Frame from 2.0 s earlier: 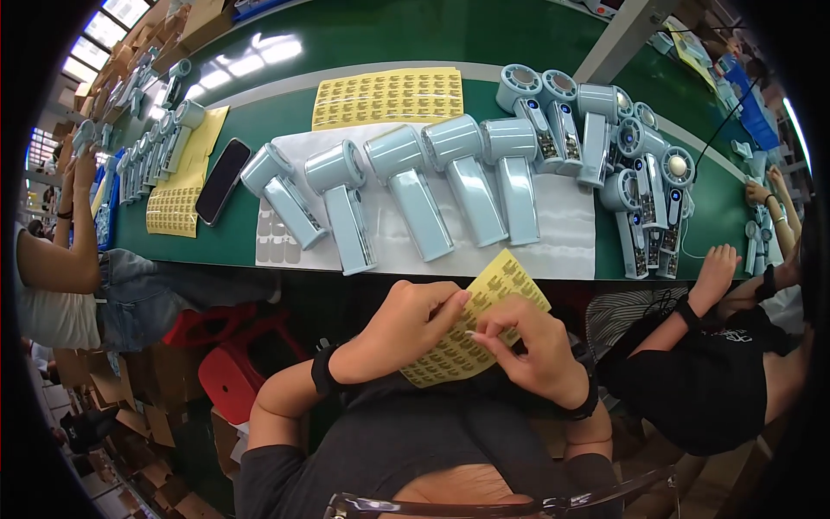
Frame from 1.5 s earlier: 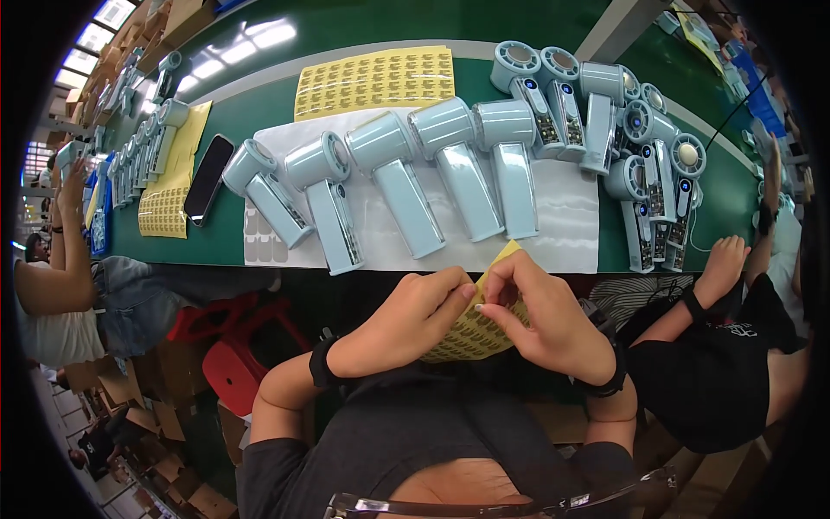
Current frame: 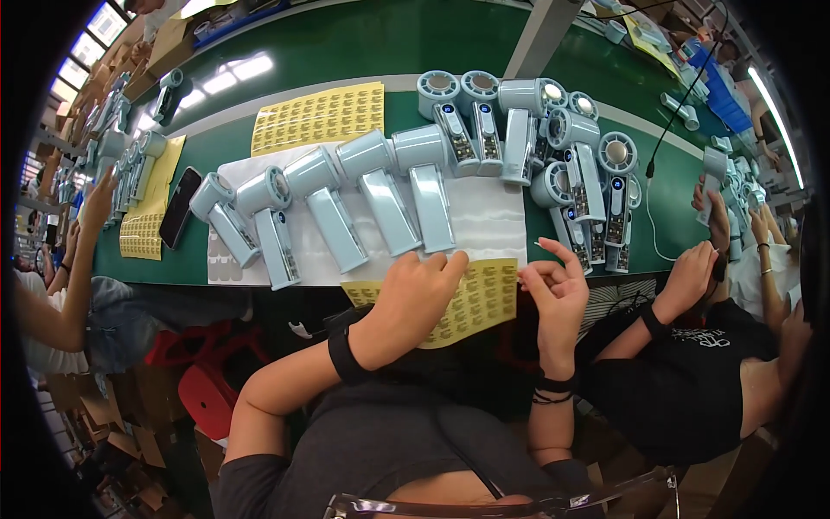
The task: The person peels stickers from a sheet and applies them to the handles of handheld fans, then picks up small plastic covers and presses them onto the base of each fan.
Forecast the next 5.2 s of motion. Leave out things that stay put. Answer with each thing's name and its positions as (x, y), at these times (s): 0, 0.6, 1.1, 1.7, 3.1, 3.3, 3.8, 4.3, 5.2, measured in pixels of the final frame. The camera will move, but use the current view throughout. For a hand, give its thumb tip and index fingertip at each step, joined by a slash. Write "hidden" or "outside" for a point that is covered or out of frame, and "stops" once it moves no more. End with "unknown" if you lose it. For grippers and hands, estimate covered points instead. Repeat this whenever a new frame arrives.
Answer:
yellow sticker sheet: (441, 298) (437, 283) (398, 280) stops
left hand: (447, 283)/(452, 274) (473, 317)/(483, 273) (470, 330)/(481, 284) (466, 321)/(486, 286) unknown
right hand: (523, 271)/(536, 243) (518, 250)/(528, 230) (497, 261)/(498, 249) (489, 258)/(493, 251) (458, 237)/(464, 236) (463, 238)/(469, 232) (482, 272)/(487, 261) (477, 279)/(481, 273) (422, 241)/(424, 228)

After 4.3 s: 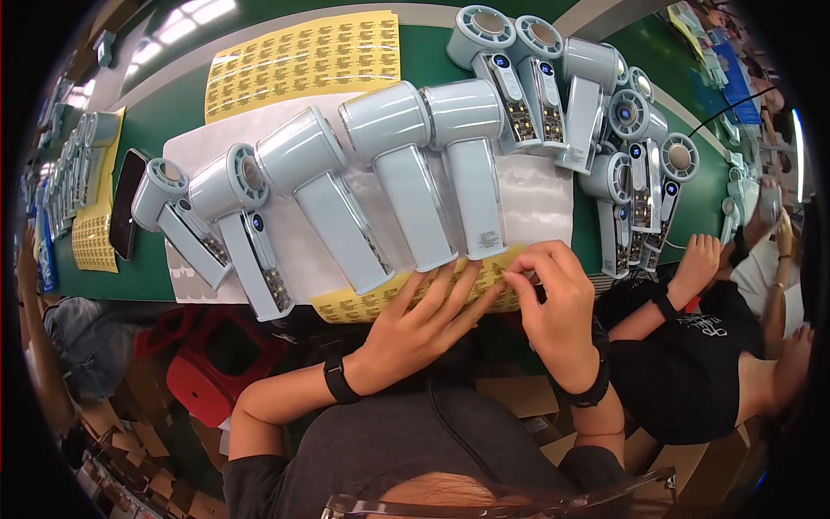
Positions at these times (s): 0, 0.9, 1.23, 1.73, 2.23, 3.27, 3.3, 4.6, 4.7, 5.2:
left hand: (462, 315)/(488, 284) (451, 317)/(488, 283) (452, 316)/(487, 280) (454, 327)/(475, 288) (438, 318)/(470, 292) (455, 320)/(477, 281) (456, 321)/(478, 281) (448, 328)/(467, 291) (448, 330)/(468, 293) (440, 324)/(461, 283)
right hand: (511, 278)/(518, 273) (455, 242)/(461, 227) (497, 254)/(503, 255) (498, 263)/(506, 257) (444, 289)/(452, 275) (491, 268)/(498, 264) (490, 266)/(498, 261) (297, 298)/(301, 288) (302, 293)/(305, 285) (484, 273)/(495, 276)

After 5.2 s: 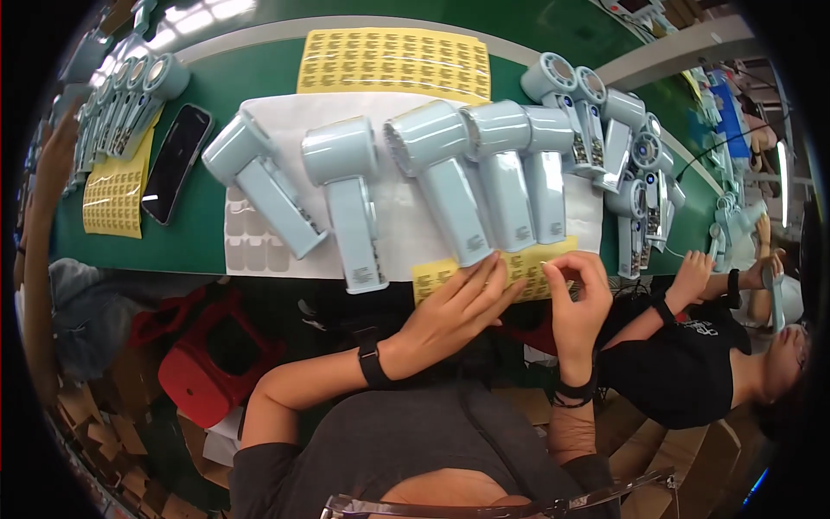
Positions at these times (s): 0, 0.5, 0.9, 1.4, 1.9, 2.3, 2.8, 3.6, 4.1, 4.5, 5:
light blue handheld fan: (261, 180) (261, 180) (261, 180) (261, 180) (261, 180) (261, 180) (261, 180) (256, 155) outside outside (623, 48)
light blue handheld fan: (349, 197) (349, 197) (349, 197) (349, 197) (349, 197) (349, 197) (349, 197) (325, 189) (309, 70) outside outside
light blue handheld fan: (503, 169) (503, 169) (503, 169) (503, 169) (503, 169) (503, 169) (503, 169) (457, 117) outside (545, 2) (571, 3)
light blue handheld fan: (546, 167) (546, 167) (546, 167) (546, 167) (546, 167) (546, 167) (546, 167) (524, 110) outside (581, 10) (644, 5)
left hand: (492, 315)/(520, 276) (496, 317)/(521, 279) (497, 316)/(521, 276) (499, 314)/(520, 276) (533, 295)/(554, 261) (524, 285)/(550, 262) (502, 323)/(522, 298) (327, 194)/(271, 170) (311, 106)/(275, 70) outside outside
right hand: (543, 266)/(553, 268) (527, 261)/(536, 258) (529, 274)/(535, 267) (537, 277)/(543, 275) (333, 241)/(341, 230) (322, 221)/(327, 211) (393, 216)/(430, 148) (448, 165)/(512, 78) (456, 43)/outside (527, 13)/outside (433, 151)/(446, 44)

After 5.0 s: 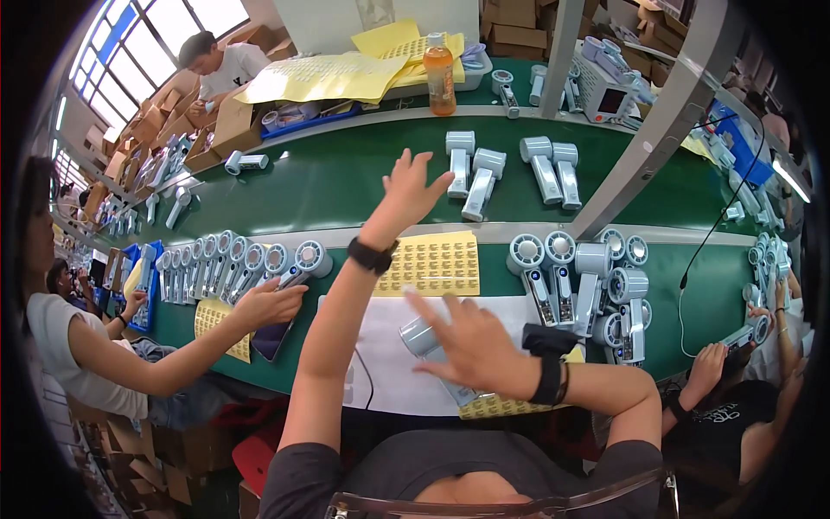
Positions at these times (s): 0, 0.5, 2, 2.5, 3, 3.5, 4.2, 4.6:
yellow sticker sheet: (521, 394) (521, 394) hidden hidden hidden hidden (530, 436) (474, 311)
light blue handheld fan: (436, 356) (532, 169) hidden hidden hidden hidden hidden hidden
left hand: (454, 179)/(431, 157) (318, 344)/(305, 322) (379, 432)/(388, 425) (321, 420)/(324, 408) (308, 490)/(298, 481) (313, 480)/(302, 472) outside (343, 465)/(335, 452)
right hand: (433, 338)/(426, 278) (522, 170)/(532, 110) (498, 423)/(516, 422) (578, 344)/(597, 339) (581, 306)/(597, 296) (573, 316)/(591, 305) (535, 446)/(590, 396) (474, 317)/(435, 252)

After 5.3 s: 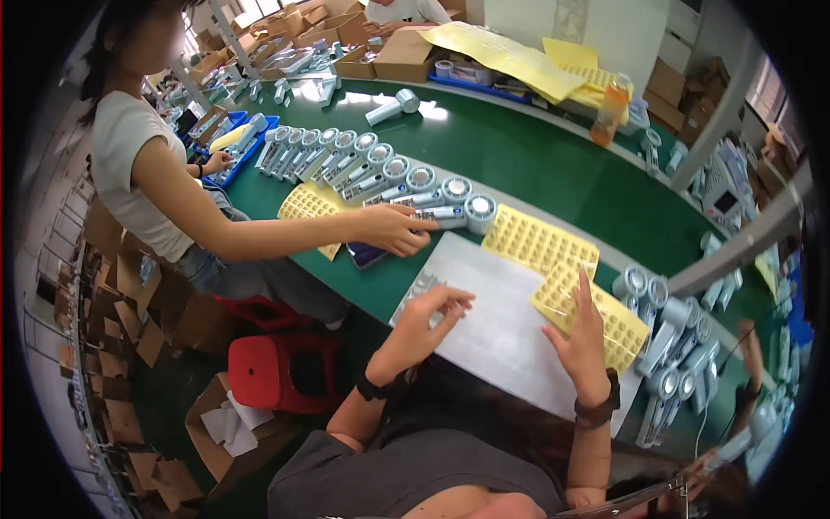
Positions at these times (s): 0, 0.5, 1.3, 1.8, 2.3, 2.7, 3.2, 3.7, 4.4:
yellow sticker sheet: (590, 318) (574, 344) (554, 338) (554, 338) (554, 338) (554, 338) (554, 338) (558, 344) (547, 360)
dark-screened smartphone: (376, 249) (376, 249) (351, 277) (390, 466) hidden hidden hidden hidden hidden
light blue handheld fan: (459, 215) (459, 215) (459, 215) (459, 215) (459, 215) (459, 215) (461, 225) (469, 248) (504, 255)
left hand: (462, 308)/(471, 296) (428, 263)/(428, 248) (353, 306)/(322, 266) (405, 467)/(379, 471) (416, 472)/(410, 468) (387, 316)/(381, 316) (424, 248)/(419, 223) (446, 299)/(465, 278) (466, 299)/(469, 285)
right hand: (553, 325)/(585, 271) (541, 362)/(567, 313) (554, 350)/(566, 298) (561, 335)/(569, 289) (569, 350)/(587, 303) (545, 353)/(570, 298) (548, 361)/(590, 312) (556, 358)/(588, 314) (544, 378)/(572, 335)

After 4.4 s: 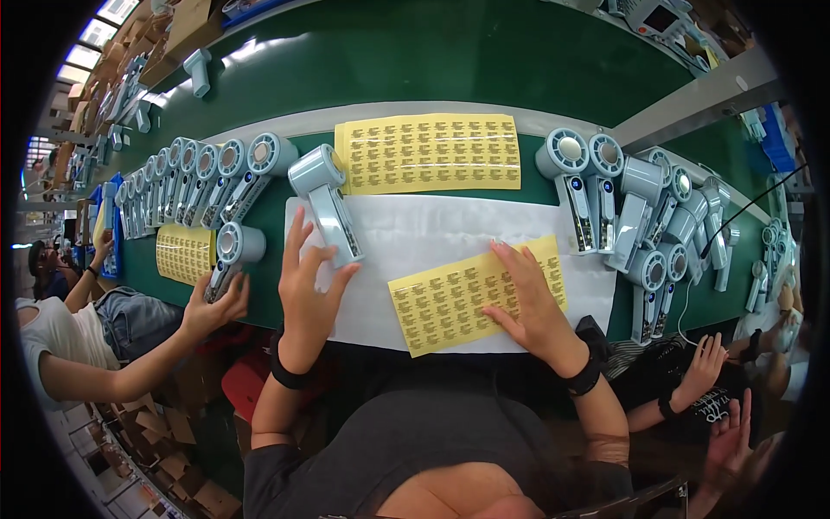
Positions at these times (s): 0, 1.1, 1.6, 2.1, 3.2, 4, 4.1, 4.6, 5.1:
yellow sticker sheet: (477, 296) (457, 291) (457, 291) (457, 291) (457, 291) (457, 291) (457, 291) (454, 288) (412, 302)
light blue handheld fan: (231, 258) (231, 258) (231, 258) (231, 258) (231, 258) (309, 238) (314, 238) (302, 243) (302, 243)
left hand: (346, 264)/(337, 250) (455, 350)/(481, 301) (448, 338)/(468, 293) (404, 306)/(416, 273) (242, 294)/(212, 279) (340, 297)/(350, 287) (344, 298)/(358, 283) (404, 345)/(423, 324) (341, 319)/(340, 302)
right hand: (487, 309)/(497, 253) (481, 277)/(488, 271) (486, 269)/(489, 261) (412, 212)/(421, 209) (491, 256)/(493, 251) (453, 260)/(456, 256) (453, 260)/(456, 256) (460, 281)/(462, 273) (351, 279)/(358, 267)

